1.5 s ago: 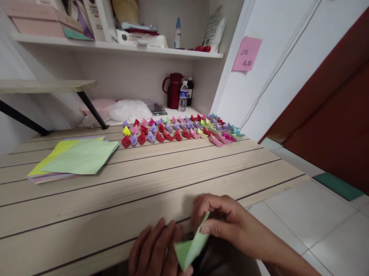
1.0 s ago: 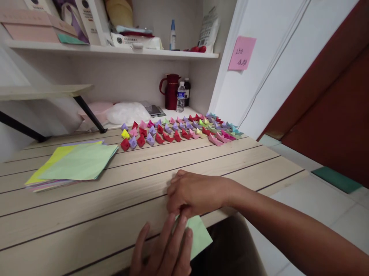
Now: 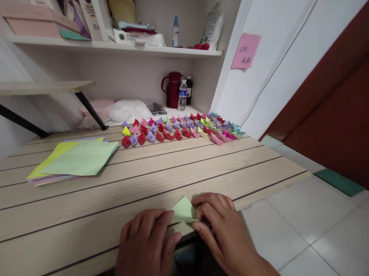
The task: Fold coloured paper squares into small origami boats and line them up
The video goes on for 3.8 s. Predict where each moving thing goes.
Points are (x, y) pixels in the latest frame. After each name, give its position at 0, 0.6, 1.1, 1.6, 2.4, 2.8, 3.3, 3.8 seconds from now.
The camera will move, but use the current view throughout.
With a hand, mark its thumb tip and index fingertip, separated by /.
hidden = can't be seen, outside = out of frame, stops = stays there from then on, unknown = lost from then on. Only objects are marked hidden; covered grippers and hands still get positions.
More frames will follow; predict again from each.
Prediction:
light green folded origami paper: (183, 211) (185, 206) (185, 204) (186, 209) (194, 228) (175, 168) (169, 157) (164, 148)
left hand: (174, 232)/(173, 215) (178, 234)/(187, 221) (183, 233)/(189, 214) (180, 230)/(182, 212) (170, 232)/(176, 224) (165, 167)/(164, 167) (171, 157)/(170, 165) (166, 152)/(164, 158)
right hand: (194, 221)/(197, 223) (193, 214)/(191, 211) (205, 237)/(196, 214) (207, 226)/(194, 220) (205, 213)/(204, 215) (176, 160)/(182, 162) (165, 152)/(172, 153) (164, 155)/(166, 153)

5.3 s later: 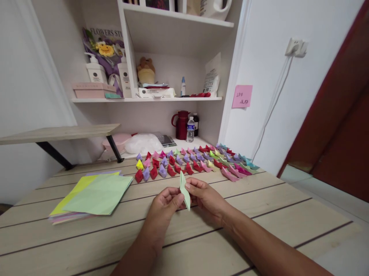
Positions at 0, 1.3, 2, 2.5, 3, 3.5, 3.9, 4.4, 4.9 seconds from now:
light green folded origami paper: (184, 191) (181, 190) (181, 192) (180, 190) (181, 191) (176, 190) (176, 189) (181, 189) (190, 249)
left hand: (186, 193)/(185, 193) (186, 196)/(182, 195) (185, 199)/(184, 201) (179, 196)/(171, 194) (182, 195)/(183, 194) (180, 195)/(180, 200) (178, 195)/(179, 200) (180, 199)/(183, 203) (186, 254)/(188, 266)
right hand: (185, 185)/(184, 189) (182, 184)/(183, 191) (182, 185)/(184, 190) (181, 185)/(183, 190) (181, 187)/(184, 187) (181, 186)/(184, 194) (179, 190)/(181, 193) (184, 193)/(188, 196) (196, 256)/(199, 262)

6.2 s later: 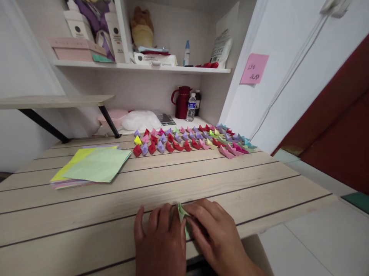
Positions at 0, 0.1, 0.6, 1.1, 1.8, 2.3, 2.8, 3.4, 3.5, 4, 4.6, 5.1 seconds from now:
light green folded origami paper: (183, 215) (183, 215) (181, 218) (184, 218) (183, 218) (187, 225) (192, 232) (190, 234) (190, 236) (189, 235) (187, 234) (186, 233)
left hand: (176, 220)/(179, 211) (176, 220)/(178, 211) (180, 222)/(163, 218) (174, 225)/(179, 217) (170, 224)/(175, 232) (169, 227)/(177, 226) (182, 250)/(188, 230) (188, 259)/(187, 234) (184, 255)/(186, 233) (178, 248)/(184, 230) (177, 248)/(183, 226) (177, 247)/(183, 226)
right hand: (193, 219)/(184, 212) (193, 219)/(187, 221) (195, 219)/(188, 222) (194, 220)/(187, 222) (194, 219)/(187, 217) (201, 226)/(186, 217) (195, 237)/(185, 219) (203, 258)/(193, 228) (201, 256)/(190, 226) (200, 237)/(194, 232) (199, 232)/(194, 229) (198, 234)/(195, 229)

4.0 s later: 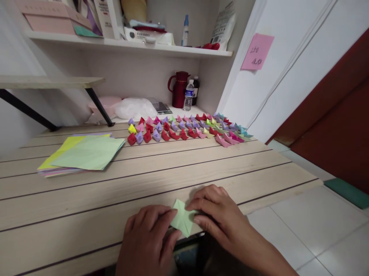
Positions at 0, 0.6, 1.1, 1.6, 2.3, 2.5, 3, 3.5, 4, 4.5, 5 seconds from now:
light green folded origami paper: (183, 218) (182, 217) (180, 216) (181, 212) (180, 210) (181, 215) (181, 215) (181, 215) stops
left hand: (172, 230)/(178, 214) (172, 229)/(178, 210) (171, 228)/(177, 210) (170, 219)/(176, 208) (165, 214)/(172, 209) (167, 216)/(173, 214) (168, 211)/(167, 214) (169, 216)/(168, 207) (170, 214)/(175, 206) (167, 216)/(175, 203) (173, 230)/(184, 210)
right hand: (194, 219)/(188, 215) (193, 215)/(188, 212) (192, 216)/(189, 212) (192, 216)/(188, 209) (191, 208)/(188, 210) (192, 208)/(189, 210) (187, 202)/(188, 206) (187, 206)/(190, 208) (186, 203)/(189, 207) stops

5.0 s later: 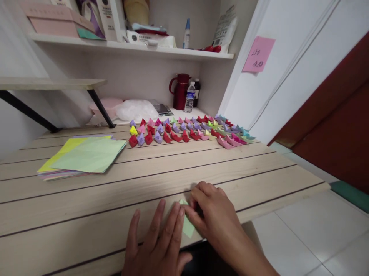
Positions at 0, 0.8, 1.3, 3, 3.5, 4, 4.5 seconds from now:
light green folded origami paper: (187, 219) (185, 217) (184, 217) (190, 227) (192, 231) stops
left hand: (176, 237)/(187, 215) (167, 241)/(182, 212) (175, 238)/(181, 211) (184, 218)/(179, 227) (175, 206)/(181, 197) (191, 253)/(201, 239) (180, 243)/(187, 234)
right hand: (187, 205)/(192, 210) (202, 235)/(183, 215) (203, 234)/(183, 214) (236, 249)/(228, 225) (205, 238)/(193, 224) (204, 240)/(191, 218) (208, 239)/(196, 224)

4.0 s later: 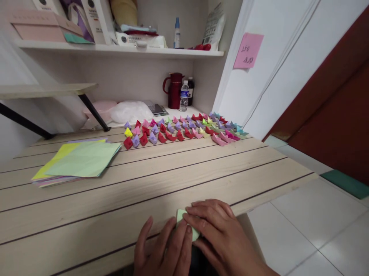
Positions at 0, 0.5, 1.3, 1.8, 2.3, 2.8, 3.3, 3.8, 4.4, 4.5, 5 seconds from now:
light green folded origami paper: (186, 225) (187, 226) (183, 218) (181, 219) (182, 216) (184, 216) (177, 216) (174, 220) (180, 240) (185, 245) (181, 154)
left hand: (183, 247)/(194, 233) (174, 239)/(181, 230) (177, 233)/(182, 233) (178, 229)/(177, 228) (174, 243)/(181, 219) (173, 245)/(179, 219) (171, 249)/(176, 222) (168, 251)/(172, 226) (161, 255)/(172, 238) (157, 258)/(171, 244) (172, 161)/(173, 157)
right hand: (197, 234)/(184, 215) (200, 233)/(189, 220) (195, 217)/(192, 221) (188, 214)/(193, 220) (185, 215)/(193, 221) (212, 229)/(198, 209) (201, 239)/(180, 223) (189, 236)/(174, 216) (197, 239)/(185, 238) (202, 242)/(191, 245) (179, 156)/(185, 158)

